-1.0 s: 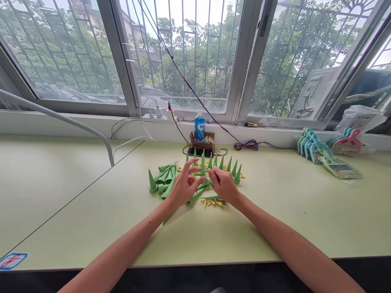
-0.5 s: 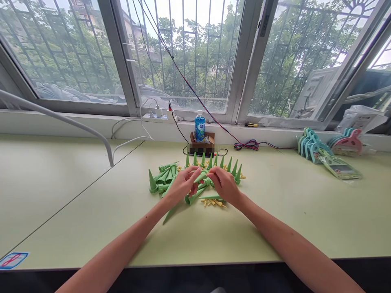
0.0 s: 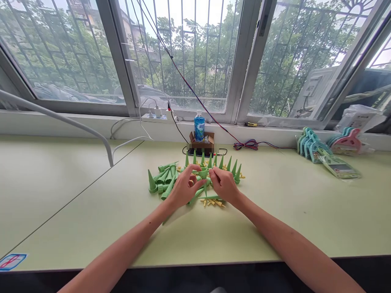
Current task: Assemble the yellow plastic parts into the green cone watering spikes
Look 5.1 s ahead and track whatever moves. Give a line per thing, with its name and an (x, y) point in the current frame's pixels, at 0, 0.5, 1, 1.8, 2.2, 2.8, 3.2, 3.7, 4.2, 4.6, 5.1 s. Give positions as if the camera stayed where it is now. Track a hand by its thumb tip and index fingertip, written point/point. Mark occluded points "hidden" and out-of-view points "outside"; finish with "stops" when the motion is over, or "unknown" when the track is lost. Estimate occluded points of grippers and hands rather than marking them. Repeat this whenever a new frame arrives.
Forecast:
green cone watering spike: (204, 177) (203, 174) (203, 169) (201, 177) (203, 177) (201, 173) (202, 174) (199, 176) (202, 170) (203, 170) (201, 176)
left hand: (206, 180)/(201, 173) (198, 166)/(203, 175) (205, 178)/(200, 162) (202, 171)/(206, 174) (206, 179)/(203, 172) (204, 177)/(201, 172) (205, 179)/(203, 172) (197, 166)/(203, 170) (205, 179)/(202, 162) (200, 170)/(198, 164) (201, 169)/(206, 175)

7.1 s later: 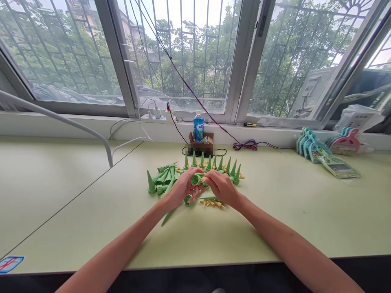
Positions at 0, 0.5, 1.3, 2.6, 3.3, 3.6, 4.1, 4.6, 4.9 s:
green cone watering spike: (196, 179) (202, 169) (199, 178) (202, 171) (198, 174) (199, 180) (203, 177) (197, 178) (195, 179)
left hand: (197, 168)/(204, 174) (204, 178)/(201, 165) (200, 169)/(202, 174) (204, 175)/(201, 169) (197, 166)/(200, 173) (202, 172)/(200, 170) (201, 172)/(200, 168) (199, 168)/(202, 175) (196, 167)/(202, 176)

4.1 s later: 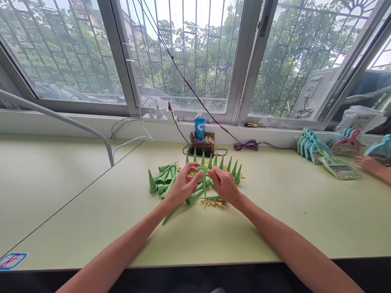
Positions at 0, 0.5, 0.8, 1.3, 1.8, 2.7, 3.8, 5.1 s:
green cone watering spike: (203, 177) (198, 177) (195, 178) (196, 179) (202, 168) (201, 177) stops
yellow plastic valve: (207, 172) (204, 177) (203, 179) (204, 178) stops
left hand: (202, 172)/(201, 167) (200, 168)/(203, 175) (197, 167)/(203, 175) (199, 170)/(201, 172) (205, 176)/(201, 165) (203, 171)/(202, 169) (197, 165)/(201, 171) (200, 168)/(201, 170)
right hand: (210, 172)/(214, 181) (206, 179)/(207, 183) (205, 180)/(207, 185) (206, 178)/(206, 183) (209, 173)/(212, 185) (209, 175)/(209, 181) stops

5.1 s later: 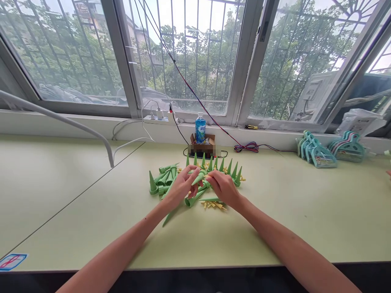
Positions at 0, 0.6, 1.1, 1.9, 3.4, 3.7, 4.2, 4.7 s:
green cone watering spike: (199, 178) (203, 174) (200, 174) (204, 170) (202, 179) (203, 177) (200, 175) (196, 181)
left hand: (200, 170)/(201, 172) (205, 179)/(202, 168) (194, 166)/(200, 170) (205, 179)/(203, 168) (204, 177)/(201, 171) (206, 179)/(200, 170) (195, 166)/(201, 171) (200, 171)/(205, 175)

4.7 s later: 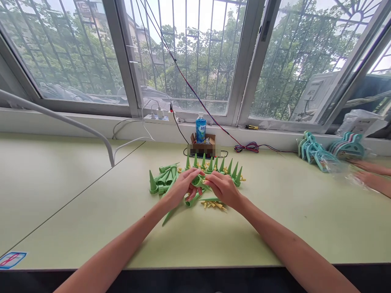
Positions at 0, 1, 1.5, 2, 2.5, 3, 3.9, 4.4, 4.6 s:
green cone watering spike: (197, 181) (205, 171) (200, 175) (204, 177) (205, 173) (196, 180) (204, 171) (203, 173) (198, 177)
yellow plastic valve: (203, 180) (209, 174) (206, 176) (209, 173) (210, 173) (203, 181) (209, 175) (208, 176) (205, 178)
left hand: (200, 170)/(205, 175) (202, 171)/(200, 167) (200, 169)/(201, 170) (206, 179)/(203, 168) (201, 170)/(201, 169) (198, 169)/(203, 175) (206, 180)/(203, 168) (198, 167)/(199, 172) (199, 168)/(201, 174)
right hand: (207, 182)/(206, 185) (211, 173)/(216, 184) (208, 178)/(207, 181) (211, 174)/(215, 185) (212, 172)/(212, 180) (205, 182)/(205, 186) (209, 175)/(216, 186) (210, 175)/(210, 180) (207, 179)/(207, 182)

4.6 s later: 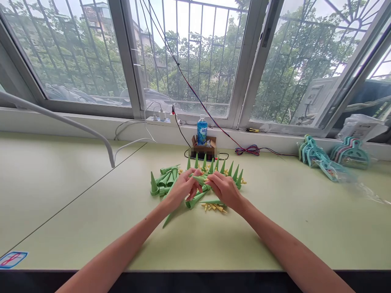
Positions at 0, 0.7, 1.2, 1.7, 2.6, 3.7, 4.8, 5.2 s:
green cone watering spike: (199, 179) (204, 178) (205, 172) (198, 181) (205, 173) (200, 178) (204, 176) (201, 174)
left hand: (200, 170)/(203, 177) (207, 182)/(202, 171) (203, 174)/(200, 171) (201, 171)/(201, 177) (206, 180)/(203, 172) (200, 170)/(202, 179) (205, 182)/(206, 171) (196, 167)/(201, 172)
right hand: (209, 181)/(208, 184) (210, 178)/(215, 188) (211, 176)/(211, 181) (207, 183)/(206, 185) (210, 177)/(216, 188) (207, 182)/(210, 186) (211, 177)/(214, 188) (211, 179)/(211, 185)

